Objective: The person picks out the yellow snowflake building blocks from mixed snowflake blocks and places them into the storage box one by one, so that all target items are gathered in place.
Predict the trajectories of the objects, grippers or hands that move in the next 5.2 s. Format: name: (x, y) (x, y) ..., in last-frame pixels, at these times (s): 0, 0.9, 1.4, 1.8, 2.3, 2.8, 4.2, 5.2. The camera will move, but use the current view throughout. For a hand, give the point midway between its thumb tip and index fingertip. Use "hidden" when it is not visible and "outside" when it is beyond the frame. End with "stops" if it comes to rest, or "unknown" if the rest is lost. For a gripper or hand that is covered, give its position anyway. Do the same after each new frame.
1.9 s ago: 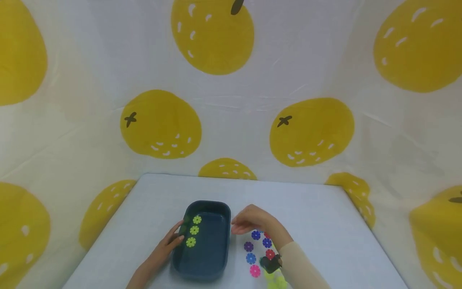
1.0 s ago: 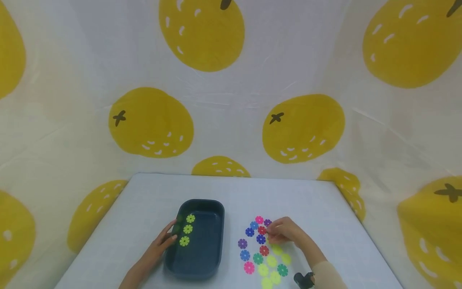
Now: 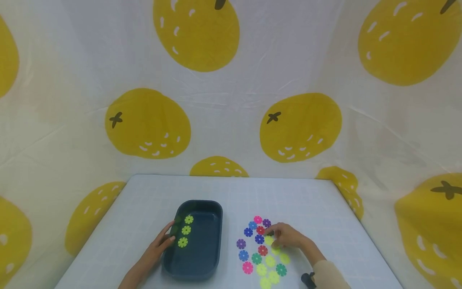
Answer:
yellow snowflake block: (269, 240) (269, 240) (271, 240) (274, 238) (271, 229) (262, 225) (212, 223) (190, 236)
right hand: (268, 243) (269, 243) (272, 244) (274, 243) (272, 231) (261, 227) (209, 225) (188, 237)

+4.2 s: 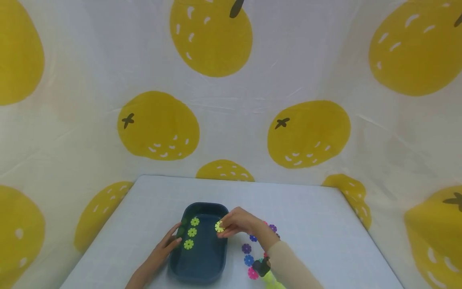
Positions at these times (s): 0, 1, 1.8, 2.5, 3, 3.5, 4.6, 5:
yellow snowflake block: (219, 226) (198, 238) (191, 247) (191, 249) (190, 252) (186, 257) stops
right hand: (216, 228) (195, 240) (189, 247) (188, 249) (190, 253) (190, 255) (235, 235) (261, 243)

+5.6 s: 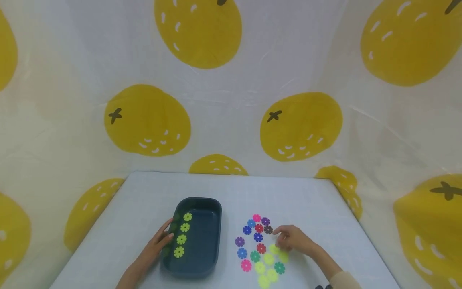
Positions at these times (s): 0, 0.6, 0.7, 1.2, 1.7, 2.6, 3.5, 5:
yellow snowflake block: (274, 249) (274, 249) (274, 249) (274, 250) (276, 249) (270, 237) (242, 227) (187, 233)
right hand: (275, 243) (273, 251) (274, 251) (274, 253) (275, 254) (271, 239) (239, 230) (184, 236)

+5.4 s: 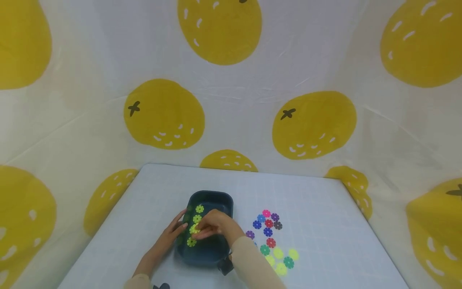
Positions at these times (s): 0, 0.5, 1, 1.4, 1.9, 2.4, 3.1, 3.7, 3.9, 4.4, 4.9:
yellow snowflake block: (195, 230) (192, 242) (187, 252) stops
right hand: (192, 232) (191, 244) (190, 253) (195, 247) (214, 226) (262, 218) (295, 249) (294, 257) stops

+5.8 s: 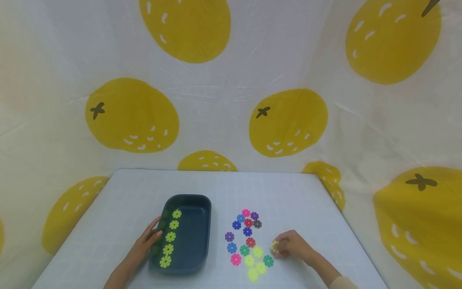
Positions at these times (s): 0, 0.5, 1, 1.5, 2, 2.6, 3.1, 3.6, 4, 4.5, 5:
yellow snowflake block: (275, 246) (267, 233) (246, 224) (227, 213) (216, 208) (211, 209) (207, 209) (202, 209) (198, 207) (192, 205) (189, 204)
right hand: (275, 250) (267, 234) (245, 224) (226, 213) (214, 208) (209, 208) (206, 208) (201, 208) (197, 206) (192, 204) (188, 204)

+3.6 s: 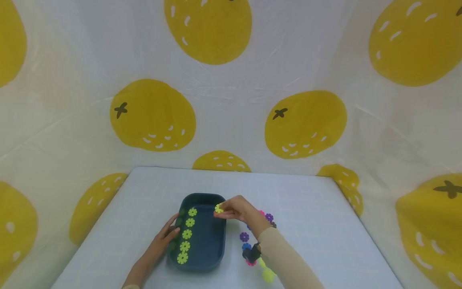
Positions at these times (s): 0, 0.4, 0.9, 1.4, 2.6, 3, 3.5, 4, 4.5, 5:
yellow snowflake block: (219, 208) (214, 206) (209, 204) (205, 203) (204, 204) (203, 205) (203, 207) (201, 210) stops
right hand: (217, 207) (214, 205) (208, 203) (204, 203) (204, 203) (204, 204) (205, 208) (207, 211) (214, 206) (223, 200)

